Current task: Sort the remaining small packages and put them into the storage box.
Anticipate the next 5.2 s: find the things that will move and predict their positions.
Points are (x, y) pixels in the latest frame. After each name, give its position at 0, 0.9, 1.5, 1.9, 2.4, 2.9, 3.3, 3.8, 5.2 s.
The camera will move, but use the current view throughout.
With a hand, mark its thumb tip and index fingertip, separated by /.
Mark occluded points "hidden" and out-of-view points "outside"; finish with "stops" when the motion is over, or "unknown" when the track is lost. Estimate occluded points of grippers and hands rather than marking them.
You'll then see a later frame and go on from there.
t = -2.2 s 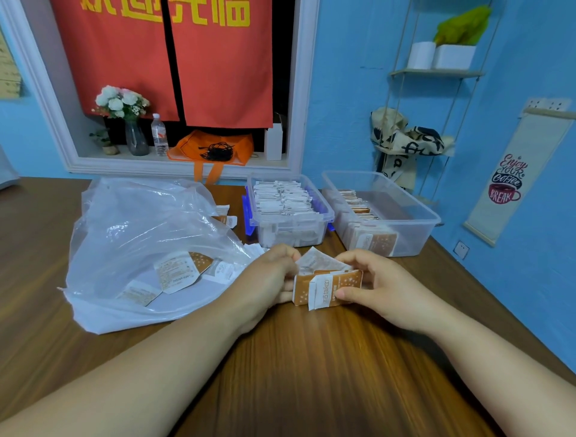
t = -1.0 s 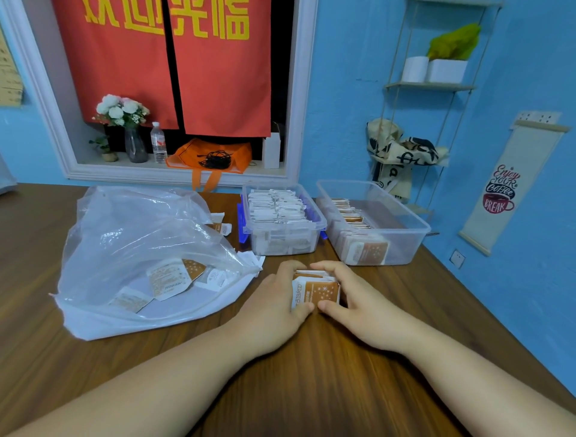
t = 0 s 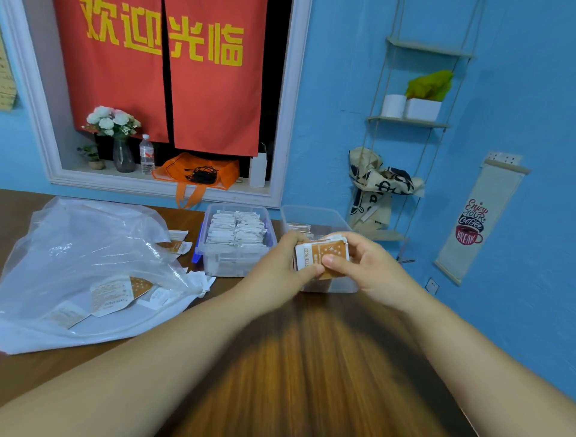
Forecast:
stack of brown and white sachets: (321, 257) (346, 239) (342, 261) (347, 273) (351, 274) stops
clear plastic bag: (92, 272) (92, 272) (92, 272) (92, 272) (92, 272) (92, 272) (92, 272) (124, 263) (96, 277)
small bunch of brown and white sachets: (119, 294) (119, 294) (119, 294) (119, 294) (119, 294) (119, 294) (119, 294) (144, 300) (81, 271)
left hand: (324, 261)/(314, 242) (319, 264)/(303, 239) (318, 257)/(297, 230) (318, 257)/(296, 230) (320, 258)/(296, 230) (187, 266)/(192, 272) (98, 309)/(101, 300) (138, 298)/(139, 277) (82, 263)/(81, 263)
right hand: (321, 257)/(319, 240) (343, 241)/(340, 230) (338, 263)/(331, 256) (343, 260)/(333, 263) (331, 250)/(359, 255) (221, 265)/(211, 265) (131, 321)/(123, 297) (152, 310)/(149, 287) (141, 315)/(142, 290)

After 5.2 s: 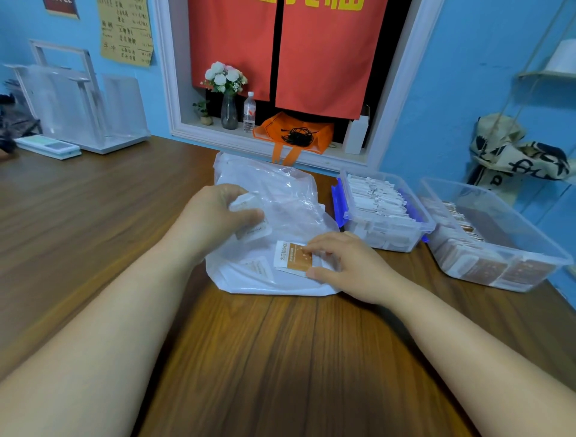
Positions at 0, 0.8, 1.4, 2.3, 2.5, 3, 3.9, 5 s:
small bunch of brown and white sachets: (250, 218) (286, 215) (256, 221) (247, 201) (252, 211) (256, 201) (460, 283) (442, 292)
left hand: (264, 212)/(262, 212) (288, 201)/(287, 203) (254, 213)/(255, 204) (242, 191)/(237, 183) (250, 200)/(244, 189) (252, 191)/(252, 183) (470, 294)/(466, 271) (435, 297)/(428, 269)
right hand: (303, 269)/(298, 245) (288, 212)/(295, 205) (285, 247)/(282, 249) (256, 252)/(273, 257) (243, 269)/(266, 261) (294, 219)/(290, 206) (476, 262)/(457, 259) (440, 295)/(434, 266)

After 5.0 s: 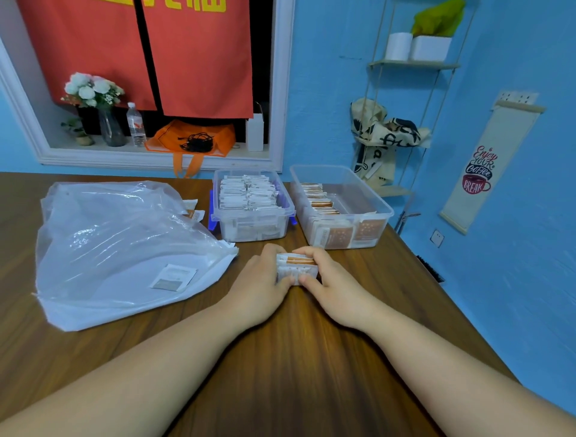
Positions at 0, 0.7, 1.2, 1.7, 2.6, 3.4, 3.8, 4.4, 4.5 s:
clear plastic bag: (124, 250) (124, 250) (124, 250) (124, 250) (124, 250) (135, 240) (137, 243) (66, 243) (69, 249)
small bunch of brown and white sachets: (296, 268) (375, 177) (353, 208) (358, 213) (367, 213) stops
white and grey sachet: (174, 278) (174, 278) (174, 278) (174, 278) (174, 278) (176, 281) (184, 275) (255, 196) (264, 183)
left hand: (295, 273)/(289, 249) (342, 206)/(325, 180) (334, 216)/(319, 191) (332, 219)/(318, 193) (327, 217)/(316, 190) (166, 282)/(146, 248) (171, 299)/(150, 248) (165, 228)/(146, 198) (206, 214)/(194, 186)
right hand: (295, 270)/(289, 246) (375, 182)/(372, 169) (357, 209)/(345, 202) (359, 219)/(349, 214) (349, 205)/(345, 209) (177, 284)/(169, 274) (174, 296)/(166, 258) (255, 195)/(251, 194) (264, 184)/(261, 182)

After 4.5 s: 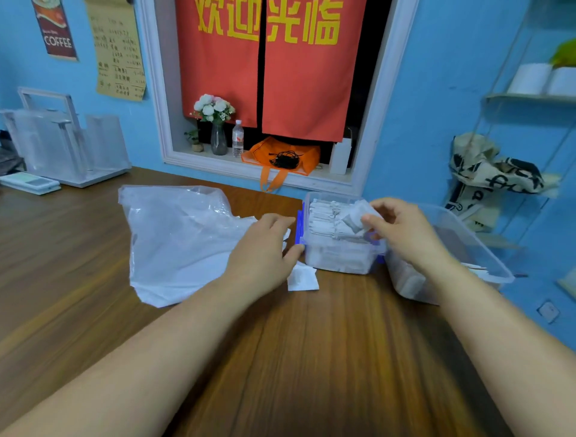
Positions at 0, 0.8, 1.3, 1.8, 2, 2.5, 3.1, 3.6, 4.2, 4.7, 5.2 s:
white and grey sachet: (361, 216) (326, 219) (324, 217) (324, 219) (327, 220) (320, 226) (321, 228) (323, 230) (322, 234) (322, 234) (327, 238)
left hand: (302, 237)/(294, 208) (326, 235)/(315, 213) (325, 236)/(313, 212) (326, 236)/(313, 212) (326, 236)/(314, 212) (325, 236)/(313, 212) (325, 236)/(313, 212) (326, 237)/(313, 213) (326, 237)/(313, 213) (326, 237)/(313, 213) (317, 228)/(308, 209)
right hand: (362, 217)/(360, 216) (326, 215)/(324, 211) (324, 213)/(323, 210) (322, 216)/(318, 214) (326, 218)/(320, 215) (319, 225)/(321, 221) (319, 222)/(319, 221) (324, 226)/(325, 223) (318, 227)/(318, 227) (319, 226)/(321, 228) (317, 224)/(323, 231)

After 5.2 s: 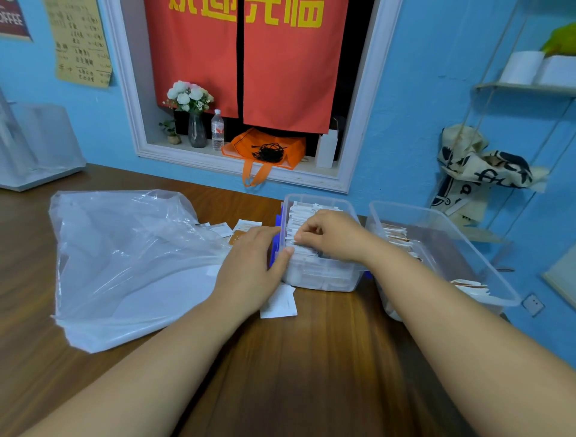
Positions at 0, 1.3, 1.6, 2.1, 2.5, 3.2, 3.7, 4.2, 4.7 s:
handful of brown and white sachets: (242, 233) (242, 233) (255, 252) (234, 311) (295, 359) (320, 356) (277, 318) (226, 284) (218, 283)
white and grey sachet: hidden (232, 298) (221, 307) (225, 359) (255, 420) stops
white and grey sachet: (280, 303) (270, 324) (263, 324) (265, 335) (327, 371) (347, 395) stops
left hand: (293, 243)/(283, 218) (234, 274)/(242, 263) (255, 243)/(258, 230) (221, 290)/(232, 270) (281, 314)/(293, 294) (254, 292)/(258, 260) (271, 270)/(284, 283) (229, 273)/(228, 257) (218, 268)/(222, 255)
right hand: (294, 236)/(302, 242) (255, 310)/(247, 289) (242, 332)/(238, 298) (237, 339)/(240, 284) (297, 371)/(286, 322) (311, 341)/(324, 309) (288, 293)/(297, 282) (263, 334)/(283, 327) (246, 329)/(246, 305)

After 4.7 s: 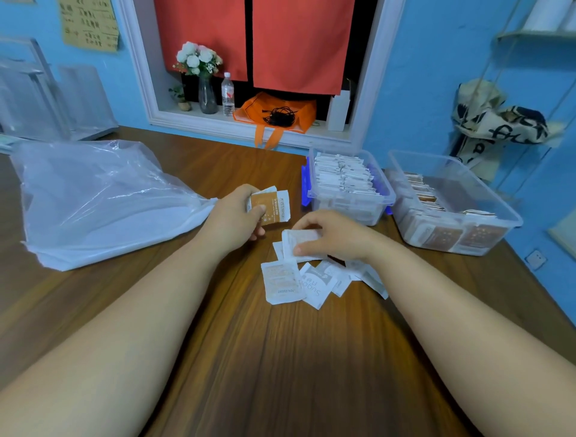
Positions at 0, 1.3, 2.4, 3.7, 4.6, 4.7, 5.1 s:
handful of brown and white sachets: (269, 206) (265, 203) (279, 215) (299, 217) (304, 232) stops
left hand: (263, 201)/(264, 191) (260, 195)/(259, 185) (274, 206)/(275, 197) (289, 216)/(295, 202) (312, 238)/(307, 210) (312, 239)/(305, 211) (302, 236)/(300, 212)
right hand: (290, 249)/(287, 232) (290, 249)/(297, 240) (277, 290)/(277, 266) (315, 223)/(318, 211) (299, 246)/(302, 192) (301, 241)/(302, 192) (309, 238)/(304, 214)

